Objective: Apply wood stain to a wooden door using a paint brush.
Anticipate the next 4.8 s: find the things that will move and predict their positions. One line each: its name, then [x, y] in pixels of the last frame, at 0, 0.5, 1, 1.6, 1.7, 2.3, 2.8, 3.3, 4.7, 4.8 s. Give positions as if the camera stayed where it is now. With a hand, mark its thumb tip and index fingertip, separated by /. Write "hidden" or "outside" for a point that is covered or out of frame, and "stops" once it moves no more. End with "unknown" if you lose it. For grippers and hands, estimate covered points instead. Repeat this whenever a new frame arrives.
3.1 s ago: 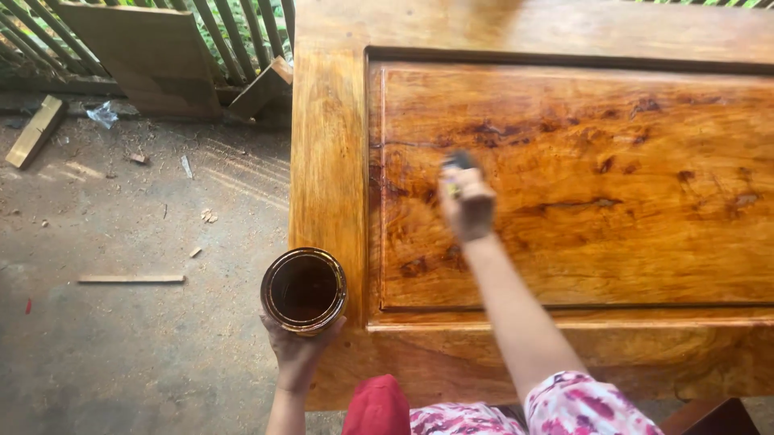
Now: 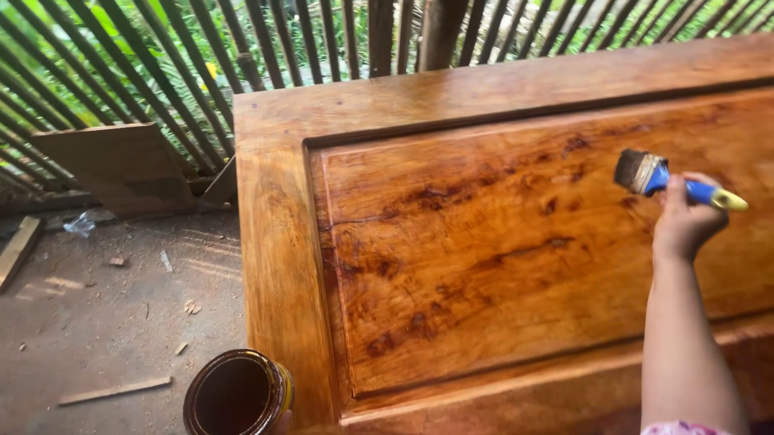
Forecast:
paint brush with blue handle: [668, 181] [631, 372] outside outside outside [703, 428] outside outside outside outside
right hand: [671, 182]/[677, 181] [674, 385]/[658, 382] outside outside outside [712, 423]/[712, 421] outside outside outside outside

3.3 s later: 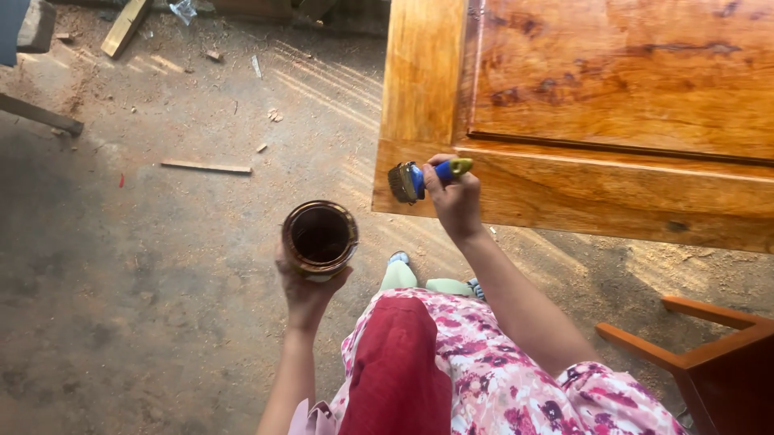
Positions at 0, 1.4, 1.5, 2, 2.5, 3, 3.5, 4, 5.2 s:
paint brush with blue handle: [424, 178] [391, 193] [394, 193] [414, 188] [447, 162] [516, 177] [467, 153] [465, 155] [454, 206]
open can of wood stain: [319, 239] [360, 208] [363, 208] [365, 199] [318, 192] [313, 198] [303, 199] [301, 201] [294, 211]
left hand: [355, 266]/[291, 226] [364, 237]/[322, 194] [367, 235]/[326, 193] [368, 225]/[329, 185] [338, 219]/[275, 185] [334, 230]/[272, 191] [326, 230]/[264, 195] [326, 234]/[264, 197] [321, 239]/[257, 210]
right hand: [430, 168]/[432, 166] [382, 191]/[391, 186] [387, 190]/[397, 187] [410, 182]/[418, 180] [454, 151]/[458, 154] [525, 165]/[526, 171] [479, 142]/[481, 146] [477, 144]/[479, 149] [461, 199]/[466, 203]

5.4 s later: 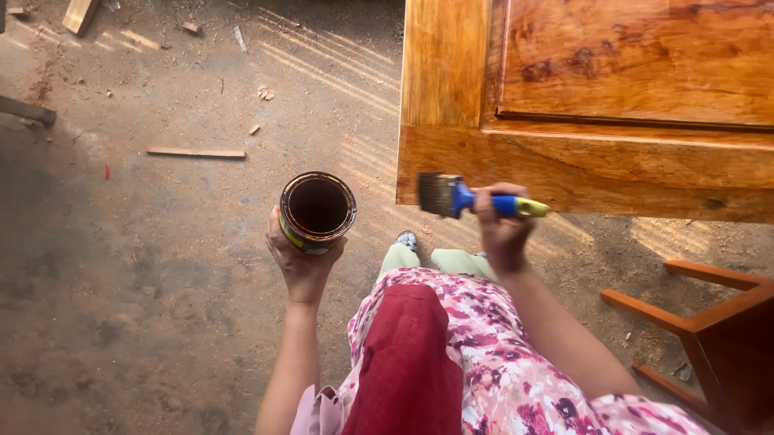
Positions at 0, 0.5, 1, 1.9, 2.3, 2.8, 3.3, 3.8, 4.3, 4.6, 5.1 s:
paint brush with blue handle: [473, 201] [447, 206] [515, 206] [487, 176] [578, 178] [523, 163] [499, 166] [308, 161] [298, 134] [344, 96] [419, 35]
open can of wood stain: [317, 211] [319, 211] [313, 216] [324, 206] [318, 208] [335, 201] [372, 193] [305, 170] [297, 136] [330, 112] [371, 50]
left hand: [346, 239]/[279, 213] [349, 240]/[281, 213] [344, 244]/[274, 216] [353, 236]/[291, 202] [350, 238]/[283, 205] [363, 232]/[298, 198] [390, 224]/[330, 187] [315, 199]/[263, 143] [294, 171]/[259, 100] [318, 150]/[300, 72] [347, 89]/outside
right hand: [484, 194]/[491, 194] [451, 202]/[459, 201] [527, 197]/[531, 201] [496, 167]/[497, 171] [578, 162]/[580, 167] [536, 154]/[536, 156] [515, 155]/[520, 146] [305, 170]/[308, 154] [288, 147]/[292, 131] [344, 97]/[353, 87] [421, 28]/[440, 25]

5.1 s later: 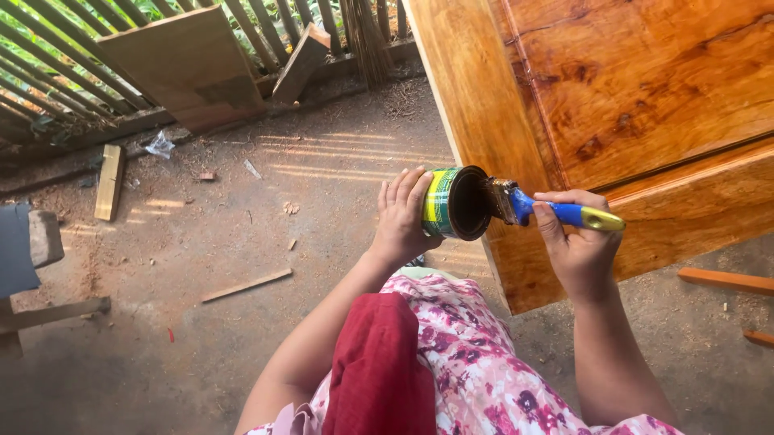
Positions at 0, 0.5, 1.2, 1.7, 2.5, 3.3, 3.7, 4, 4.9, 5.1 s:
paint brush with blue handle: [538, 209] [573, 188] [506, 161] outside [545, 207] [491, 180] [514, 202] [547, 235] [615, 206] [606, 214]
open can of wood stain: [457, 203] [454, 177] [358, 133] [307, 48] outside outside outside outside outside outside
left hand: [438, 236]/[428, 174] [440, 214]/[423, 147] [369, 170]/[327, 113] [317, 91]/[275, 21] [360, 0]/outside outside outside outside outside outside
right hand: [540, 204]/[556, 196] [611, 184]/[610, 187] [511, 156]/[518, 151] outside [554, 202]/[550, 207] [504, 184]/[503, 193] [514, 195]/[508, 200] [556, 233]/[551, 238] [618, 194]/[622, 201] [623, 206]/[629, 215]

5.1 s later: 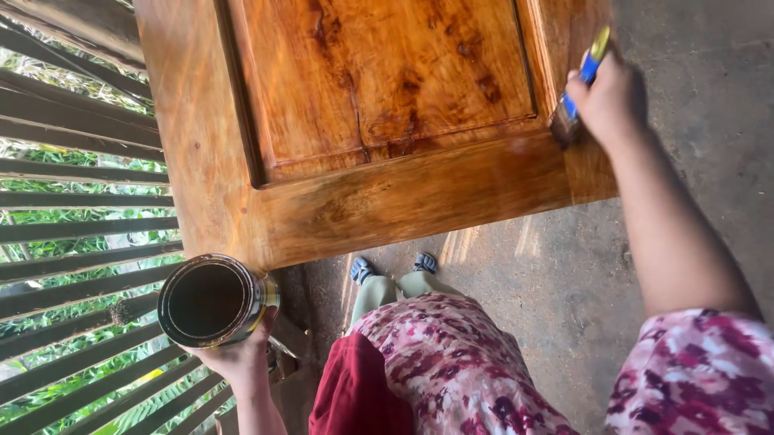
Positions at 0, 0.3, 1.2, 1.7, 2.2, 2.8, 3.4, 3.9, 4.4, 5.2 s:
paint brush with blue handle: [578, 89] [565, 80] [533, 98] [556, 69] outside outside [534, 47] outside [535, 47] [562, 105]
open can of wood stain: [216, 302] [216, 301] [191, 319] [164, 296] [238, 296] [266, 325] [254, 328] [242, 329] [230, 331] [143, 302]
left hand: [273, 310]/[175, 298] [271, 306]/[174, 303] [252, 321]/[162, 309] [225, 304]/[128, 288] [292, 299]/[211, 296] [322, 309]/[236, 324] unknown
right hand: [575, 72]/[587, 68] [554, 74]/[567, 69] [534, 102]/[525, 97] [552, 78]/[562, 71] [537, 5]/outside outside [527, 39]/[533, 39] outside [527, 41]/[532, 45] [559, 86]/[566, 87]

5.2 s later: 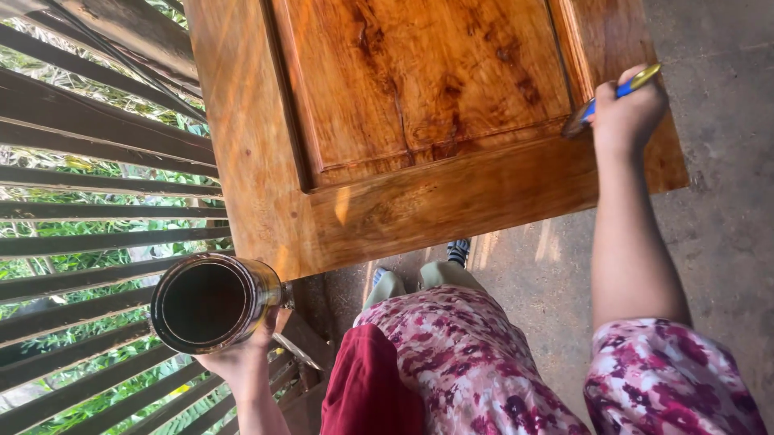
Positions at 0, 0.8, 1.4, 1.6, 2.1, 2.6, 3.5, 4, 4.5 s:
paint brush with blue handle: [606, 103] [364, 251] [323, 332] [334, 334] [425, 324] [506, 275] [392, 204] [391, 189] [372, 170]
open can of wood stain: [213, 303] [286, 288] [318, 318] [326, 325] [380, 318] [410, 313] [263, 328] [207, 321] [204, 315]
left hand: [213, 319]/[200, 276] [315, 320]/[232, 287] [342, 340]/[269, 311] [350, 347]/[280, 321] [395, 347]/[335, 315] [421, 341]/[367, 314] [296, 356]/[210, 335] [253, 338]/[167, 321] [254, 331]/[162, 317]
right hand: [603, 85]/[611, 86] [379, 233]/[389, 221] [312, 348]/[317, 326] [322, 358]/[328, 336] [418, 332]/[428, 320] [511, 265]/[516, 261] [396, 197]/[409, 190] [392, 180]/[409, 173] [375, 156]/[389, 148]

